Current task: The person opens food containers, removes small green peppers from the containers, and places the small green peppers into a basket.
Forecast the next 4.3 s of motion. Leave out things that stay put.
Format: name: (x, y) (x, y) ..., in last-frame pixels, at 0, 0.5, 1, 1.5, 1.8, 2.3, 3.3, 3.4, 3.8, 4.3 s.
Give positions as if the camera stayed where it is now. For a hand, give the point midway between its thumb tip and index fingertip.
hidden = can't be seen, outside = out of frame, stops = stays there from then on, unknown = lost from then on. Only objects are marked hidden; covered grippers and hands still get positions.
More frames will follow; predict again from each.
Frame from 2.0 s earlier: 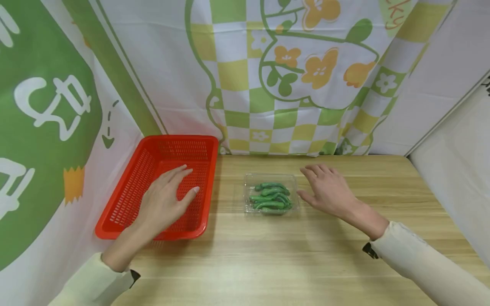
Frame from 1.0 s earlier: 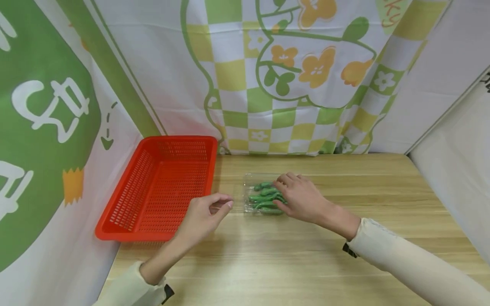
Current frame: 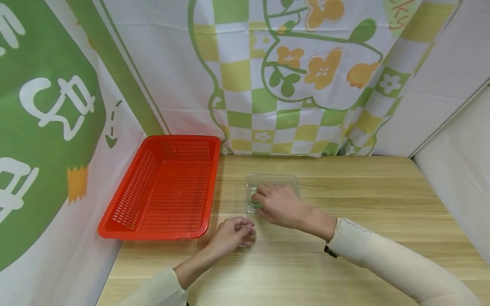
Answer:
left hand: (246, 225) (242, 217) (240, 214) (242, 212) stops

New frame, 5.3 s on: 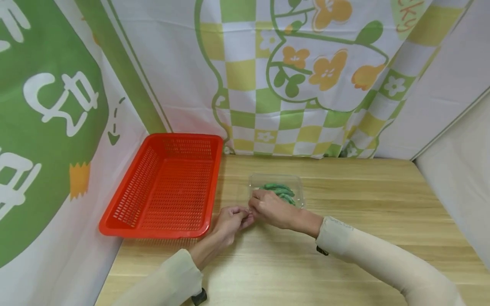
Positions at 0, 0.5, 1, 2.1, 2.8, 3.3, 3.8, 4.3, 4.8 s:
left hand: (244, 210) (244, 210) (244, 210) (275, 209) (288, 196) (287, 199) (290, 204) (293, 207) (292, 208)
right hand: (246, 207) (246, 208) (246, 209) (293, 178) (302, 196) (298, 211) (296, 213) (293, 213) (292, 215)

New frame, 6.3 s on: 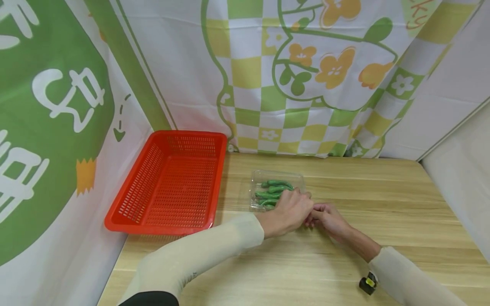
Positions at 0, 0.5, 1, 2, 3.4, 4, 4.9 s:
left hand: (294, 211) (294, 212) (294, 214) (295, 201) (291, 159) (285, 146) (275, 145)

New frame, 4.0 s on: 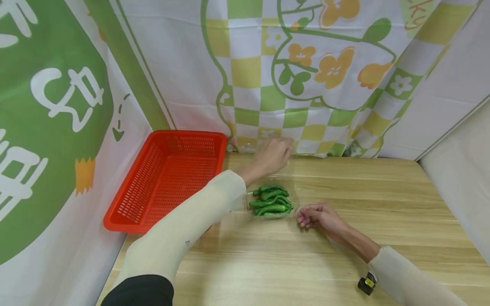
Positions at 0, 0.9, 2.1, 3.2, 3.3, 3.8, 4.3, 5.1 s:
left hand: (284, 146) (274, 145) (278, 157) (267, 192) (266, 195) (268, 203) (273, 206) (271, 209)
right hand: (291, 212) (292, 214) (292, 201) (288, 192) stops

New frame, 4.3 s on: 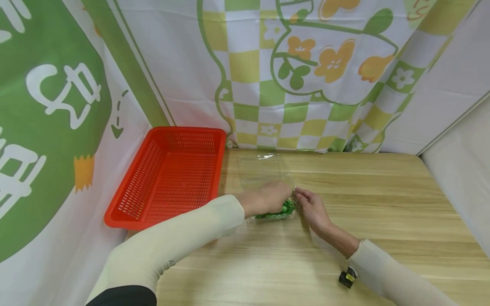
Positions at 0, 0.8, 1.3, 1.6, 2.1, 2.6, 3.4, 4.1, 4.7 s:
small green pepper: hidden (280, 194) (279, 194) (278, 194) (276, 190) (271, 184) (242, 153) (205, 135) (196, 145)
left hand: (273, 203) (271, 206) (271, 204) (270, 203) (268, 197) (265, 188) (239, 159) (202, 140) (191, 148)

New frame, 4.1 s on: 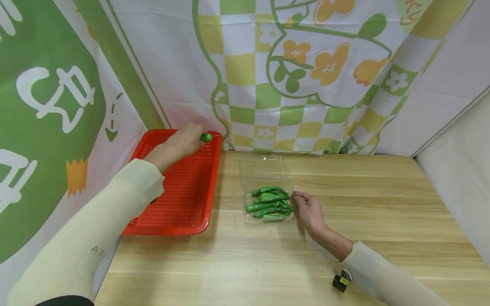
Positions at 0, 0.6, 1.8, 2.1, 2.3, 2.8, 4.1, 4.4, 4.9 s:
small green pepper: (201, 138) (192, 147) (197, 166) (198, 166) (198, 166) (198, 166) (192, 166) stops
left hand: (198, 142) (187, 151) (193, 166) (193, 166) (193, 166) (192, 166) (190, 152) (190, 149) (206, 152)

